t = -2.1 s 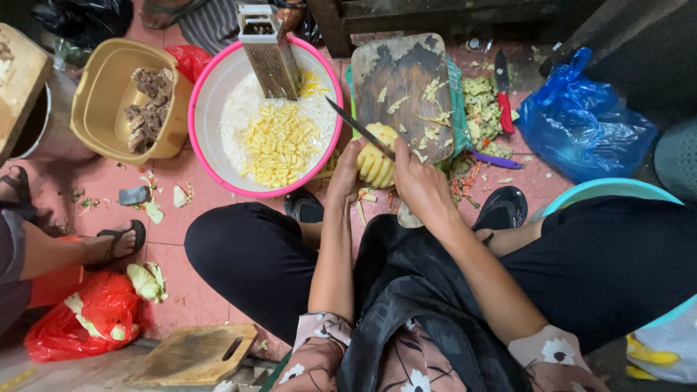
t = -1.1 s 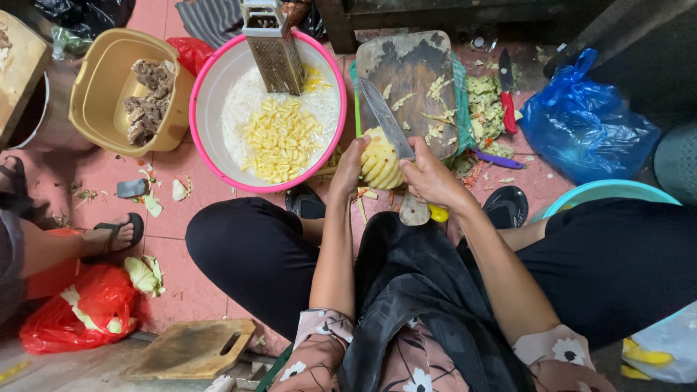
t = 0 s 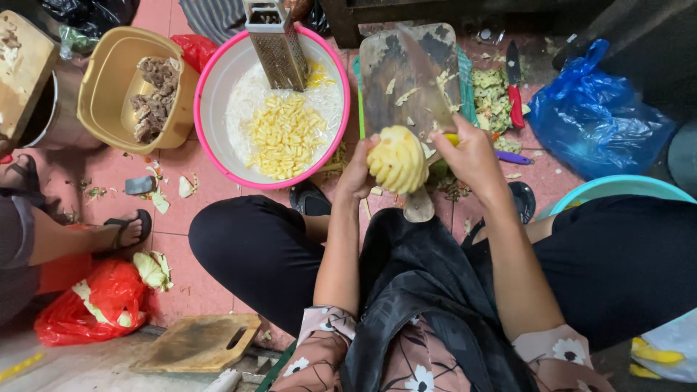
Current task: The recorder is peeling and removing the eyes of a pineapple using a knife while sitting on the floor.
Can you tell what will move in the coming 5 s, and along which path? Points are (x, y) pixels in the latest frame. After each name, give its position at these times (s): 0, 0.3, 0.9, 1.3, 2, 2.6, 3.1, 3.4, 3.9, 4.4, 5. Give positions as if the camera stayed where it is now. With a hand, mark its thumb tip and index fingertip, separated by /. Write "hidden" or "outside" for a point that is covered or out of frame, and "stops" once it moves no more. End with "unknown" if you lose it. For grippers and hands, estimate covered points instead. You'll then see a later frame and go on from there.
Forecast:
peeled pineapple: (397, 160) (383, 134) (386, 135) (384, 137) (375, 140) (375, 138) (376, 139) (365, 132) (385, 140) (366, 164) (351, 155)
large knife with yellow handle: (438, 107) (420, 120) (387, 141) (385, 139) (377, 133) (399, 130) (402, 131) (402, 145) (421, 119) (461, 103) (426, 126)
left hand: (373, 132)/(389, 147) (346, 121)/(371, 123) (359, 122)/(374, 134) (356, 130)/(372, 132) (353, 133)/(358, 134) (357, 123)/(371, 131) (362, 128)/(364, 127) (372, 135)/(339, 121) (354, 122)/(377, 128) (332, 127)/(368, 125) (341, 129)/(376, 124)
right hand: (428, 137)/(435, 119) (422, 153)/(428, 122) (409, 161)/(404, 126) (400, 161)/(397, 128) (397, 147)/(389, 122) (398, 151)/(398, 122) (399, 146)/(401, 120) (406, 135)/(409, 163) (400, 134)/(424, 113) (441, 128)/(442, 110) (385, 166)/(403, 137)

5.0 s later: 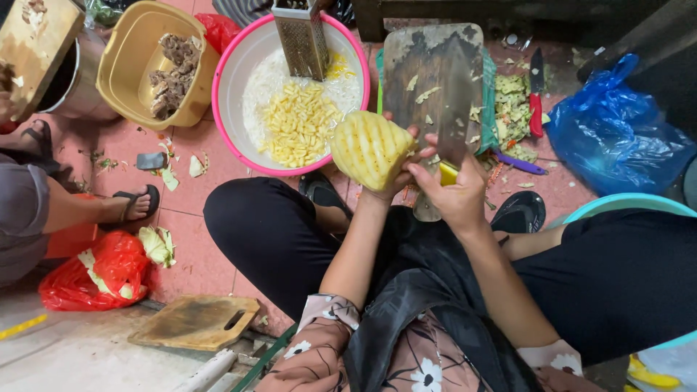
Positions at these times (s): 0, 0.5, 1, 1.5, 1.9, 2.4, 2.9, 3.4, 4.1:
peeled pineapple: (370, 150) (365, 154) (367, 153) (373, 152) (383, 152) (370, 158) (396, 155) (411, 129) (417, 129)
large knife with yellow handle: (454, 125) (411, 150) (413, 153) (420, 152) (441, 150) (399, 139) (467, 106) (472, 101) (476, 105)
left hand: (363, 123)/(397, 120) (361, 124)/(397, 119) (361, 126)/(396, 118) (360, 126)/(394, 116) (359, 126)/(393, 115) (364, 132)/(394, 118) (378, 146)/(407, 130) (367, 115)/(399, 117) (431, 160)/(401, 120)
right hand: (408, 164)/(429, 135) (417, 173)/(413, 140) (417, 174)/(417, 139) (422, 168)/(421, 134) (447, 143)/(427, 159) (392, 175)/(399, 142) (434, 146)/(434, 145) (430, 142)/(458, 101) (448, 131)/(453, 108)

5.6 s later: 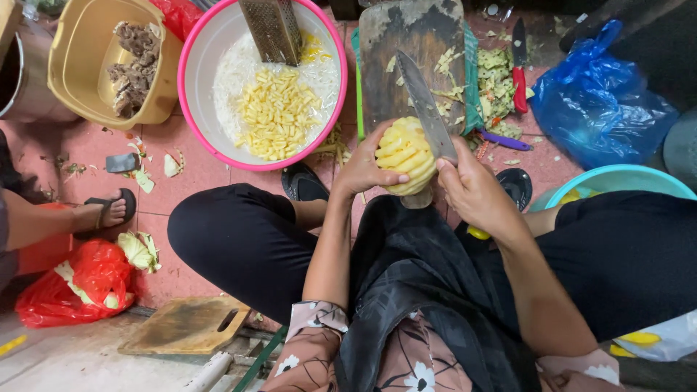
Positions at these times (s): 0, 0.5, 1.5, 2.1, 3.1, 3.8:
peeled pineapple: (406, 156) (411, 157) (361, 136) (345, 155) (368, 125) (393, 106)
large knife with yellow handle: (441, 142) (441, 143) (468, 112) (457, 123) (433, 100) (459, 89)
left hand: (406, 184)/(404, 122) (414, 186)/(406, 129) (355, 146)/(369, 117) (328, 146)/(372, 109) (331, 122)/(359, 109) (379, 141)/(337, 86)
right hand: (443, 166)/(431, 142) (445, 159)/(444, 147) (458, 147)/(461, 126) (450, 152)/(453, 131) (412, 136)/(413, 129) (443, 114)/(443, 112)

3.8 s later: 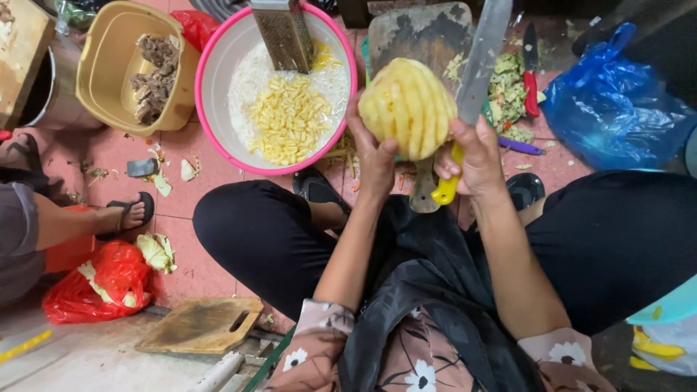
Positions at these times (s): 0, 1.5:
peeled pineapple: (407, 109) (379, 125)
large knife with yellow handle: (473, 93) (387, 138)
left hand: (393, 142)/(353, 90) (355, 124)/(373, 112)
right hand: (456, 116)/(457, 115) (400, 164)/(397, 128)

